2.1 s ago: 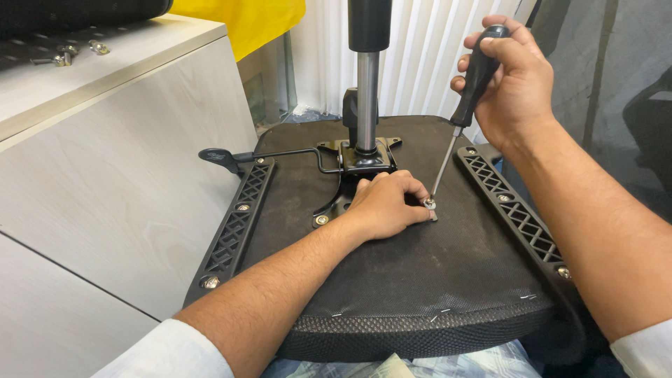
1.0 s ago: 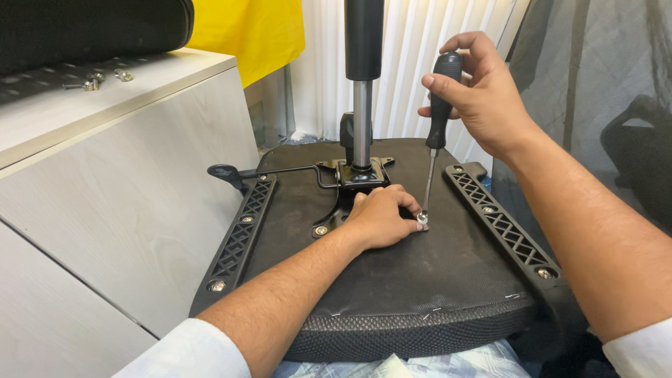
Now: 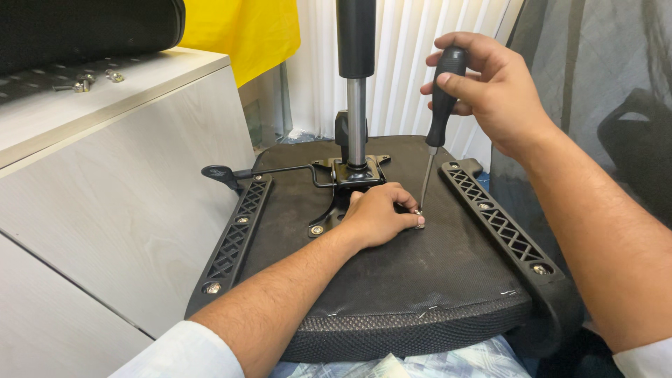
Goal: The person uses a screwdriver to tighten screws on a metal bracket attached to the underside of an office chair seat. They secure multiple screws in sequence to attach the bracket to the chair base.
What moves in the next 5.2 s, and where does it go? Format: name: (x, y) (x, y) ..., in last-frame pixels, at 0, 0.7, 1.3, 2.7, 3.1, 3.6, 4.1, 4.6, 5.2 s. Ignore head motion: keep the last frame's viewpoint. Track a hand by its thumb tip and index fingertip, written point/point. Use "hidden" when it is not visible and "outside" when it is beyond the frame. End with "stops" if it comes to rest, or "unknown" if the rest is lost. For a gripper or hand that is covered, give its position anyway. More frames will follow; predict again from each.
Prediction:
right hand: (441, 79)/(437, 46) (453, 71)/(437, 43) (419, 88)/(432, 51) (450, 70)/(431, 49) (434, 81)/(439, 57) (423, 82)/(432, 58) (435, 76)/(436, 69) (430, 82)/(430, 57) (443, 74)/(432, 59)

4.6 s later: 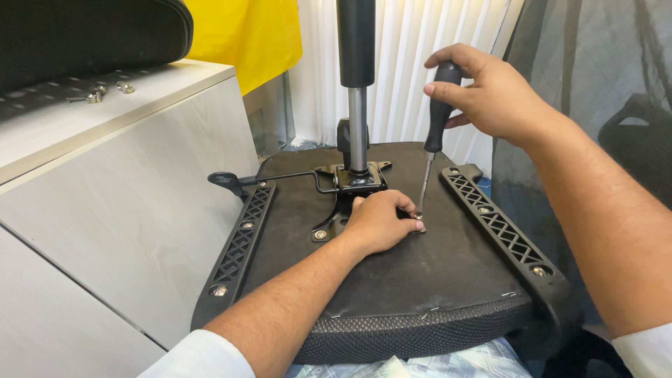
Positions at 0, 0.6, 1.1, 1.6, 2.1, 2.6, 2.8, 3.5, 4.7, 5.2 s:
right hand: (429, 91)/(429, 67) (441, 83)/(431, 68) (438, 81)/(428, 71) (461, 86)/(436, 56) (454, 85)/(432, 69) (443, 79)/(420, 67) (433, 89)/(423, 67) (429, 91)/(442, 89) (431, 91)/(440, 89) (432, 91)/(423, 74)

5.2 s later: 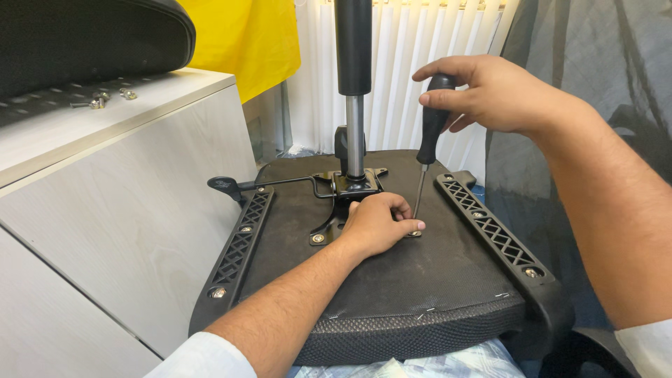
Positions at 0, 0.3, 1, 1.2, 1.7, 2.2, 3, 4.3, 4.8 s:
black-handled screwdriver: (428, 147) (432, 147) (439, 148) (446, 145) (440, 147) (442, 146) (437, 151) (433, 151) (440, 151)
right hand: (425, 98)/(417, 82) (434, 86)/(418, 83) (443, 92)/(423, 74) (448, 96)/(453, 98) (442, 98)/(438, 89) (447, 96)/(432, 89) (436, 104)/(460, 106) (429, 100)/(424, 97) (439, 103)/(432, 101)

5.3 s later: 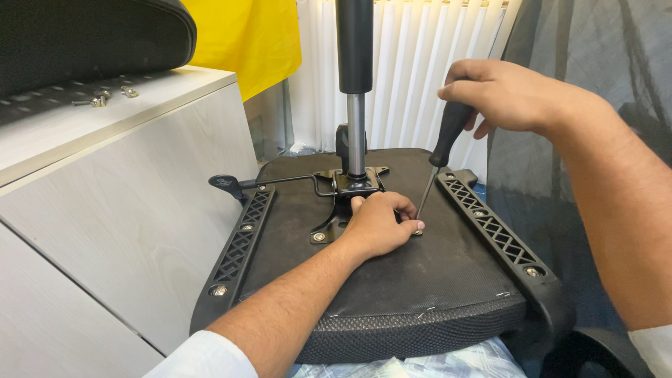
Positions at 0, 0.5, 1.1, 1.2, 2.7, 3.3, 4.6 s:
right hand: (444, 92)/(442, 94) (435, 94)/(446, 102) (441, 109)/(447, 96) (435, 110)/(422, 88) (438, 114)/(457, 106) (440, 93)/(447, 89) (440, 108)/(446, 105)

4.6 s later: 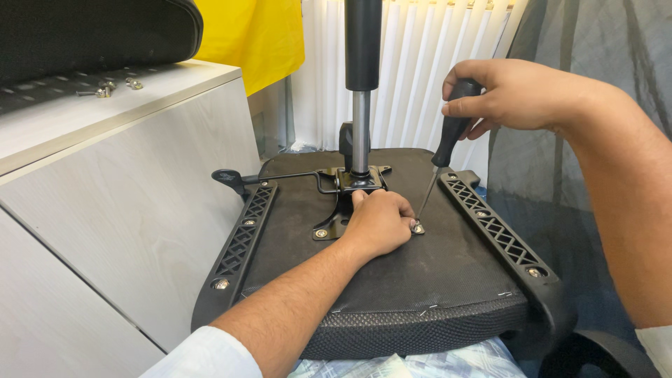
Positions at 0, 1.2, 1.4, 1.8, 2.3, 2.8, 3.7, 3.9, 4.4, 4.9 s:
left hand: (412, 223)/(411, 224) (423, 228)/(412, 225) (422, 226)/(415, 222) (424, 230)/(412, 227) (420, 229)/(414, 223) (420, 231)/(413, 225) (426, 232)/(413, 228) (428, 232)/(410, 230) (425, 229)/(415, 225) (419, 229)/(413, 223)
right hand: (445, 107)/(452, 105) (451, 106)/(463, 110) (450, 99)/(453, 102) (450, 103)/(469, 101) (449, 108)/(473, 113) (452, 111)/(475, 111) (446, 115)/(447, 101) (449, 107)/(481, 107) (449, 108)/(470, 109) (450, 107)/(471, 110)

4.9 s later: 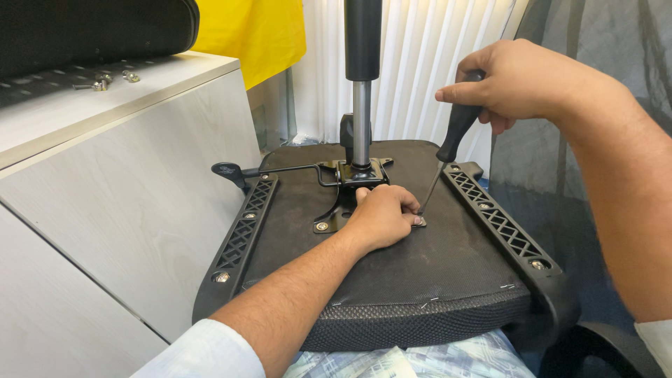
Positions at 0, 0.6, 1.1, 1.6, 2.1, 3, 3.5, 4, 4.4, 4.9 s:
right hand: (453, 98)/(475, 101) (461, 98)/(493, 105) (456, 98)/(484, 99) (455, 110)/(472, 103) (453, 98)/(464, 101) (478, 109)/(463, 97) (457, 93)/(476, 80) (450, 102)/(463, 102) (467, 106)/(482, 107) (465, 107)/(490, 106)

